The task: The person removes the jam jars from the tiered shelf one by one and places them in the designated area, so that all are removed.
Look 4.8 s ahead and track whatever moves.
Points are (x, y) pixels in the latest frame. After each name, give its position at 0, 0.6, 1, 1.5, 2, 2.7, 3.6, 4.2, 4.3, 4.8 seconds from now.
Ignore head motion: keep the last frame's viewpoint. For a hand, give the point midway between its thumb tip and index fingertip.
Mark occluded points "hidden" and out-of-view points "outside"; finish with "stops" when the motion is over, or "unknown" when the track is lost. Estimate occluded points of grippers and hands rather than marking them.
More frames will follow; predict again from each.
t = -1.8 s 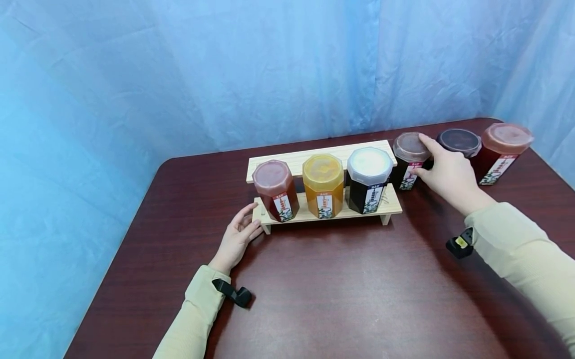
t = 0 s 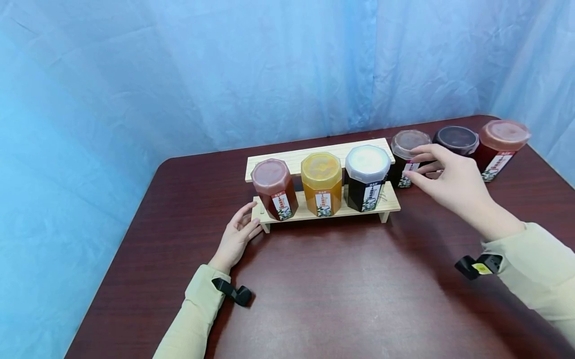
dark jam jar with white lid: (367, 177) (367, 177) (367, 177) (367, 177) (366, 178) (366, 178) (367, 178) (369, 179) (371, 180) (391, 184)
right hand: (410, 164) (399, 173) (388, 178) (374, 180) (372, 181) (370, 179) (370, 179) (376, 179) (377, 178) (397, 182)

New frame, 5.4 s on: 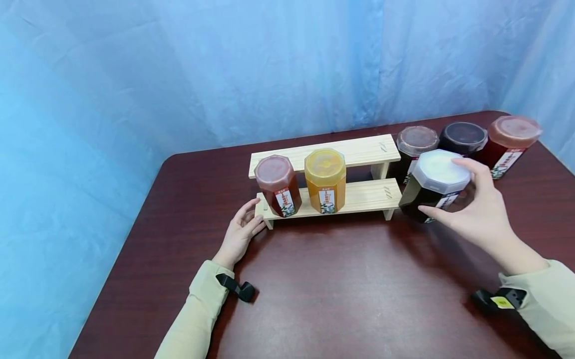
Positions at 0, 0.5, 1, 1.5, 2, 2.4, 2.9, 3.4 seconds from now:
dark jam jar with white lid: (434, 185) (470, 191) (496, 194) (512, 192) (518, 187) (527, 184) (528, 179) (528, 177)
right hand: (442, 185) (477, 189) (504, 186) (521, 185) (527, 179) (532, 173) (533, 168) (536, 164)

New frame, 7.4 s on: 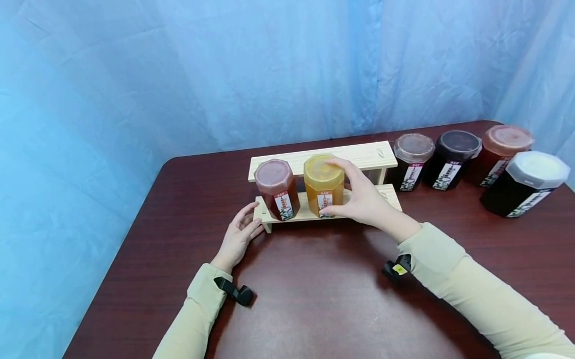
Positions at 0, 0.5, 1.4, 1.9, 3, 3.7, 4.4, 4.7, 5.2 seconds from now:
yellow jam jar: (324, 185) (324, 185) (324, 185) (326, 186) (394, 181) (440, 191) (456, 197) (462, 195) (464, 190)
right hand: (328, 185) (326, 184) (326, 183) (327, 182) (394, 179) (441, 188) (460, 192) (466, 191) (468, 187)

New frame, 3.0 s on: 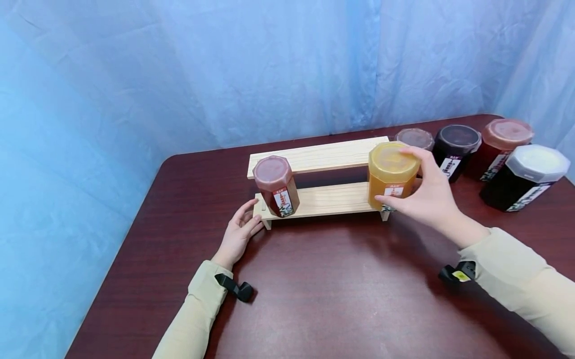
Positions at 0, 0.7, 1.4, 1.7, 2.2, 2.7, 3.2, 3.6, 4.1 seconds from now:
yellow jam jar: (393, 177) (439, 186) (455, 192) (462, 190) (463, 185) (465, 182) (466, 182) stops
right hand: (393, 174) (440, 183) (459, 187) (466, 186) (467, 182) (468, 178) (476, 178) (477, 178) (417, 174)

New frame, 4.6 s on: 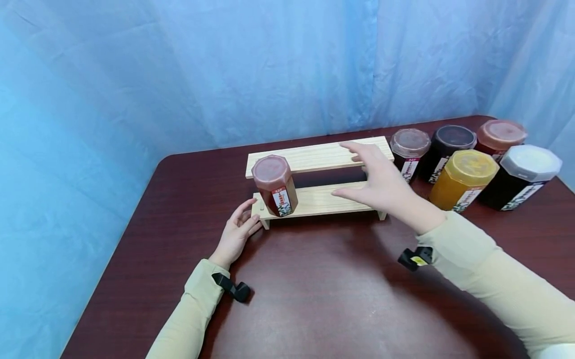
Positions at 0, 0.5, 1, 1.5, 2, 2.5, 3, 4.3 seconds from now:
red jam jar with pinkish lid: (275, 185) (275, 185) (274, 185) (273, 185) (273, 185) (273, 185) (284, 190) (377, 186)
right hand: (341, 169) (295, 177) (280, 185) (278, 187) (278, 186) (278, 186) (288, 188) (380, 183)

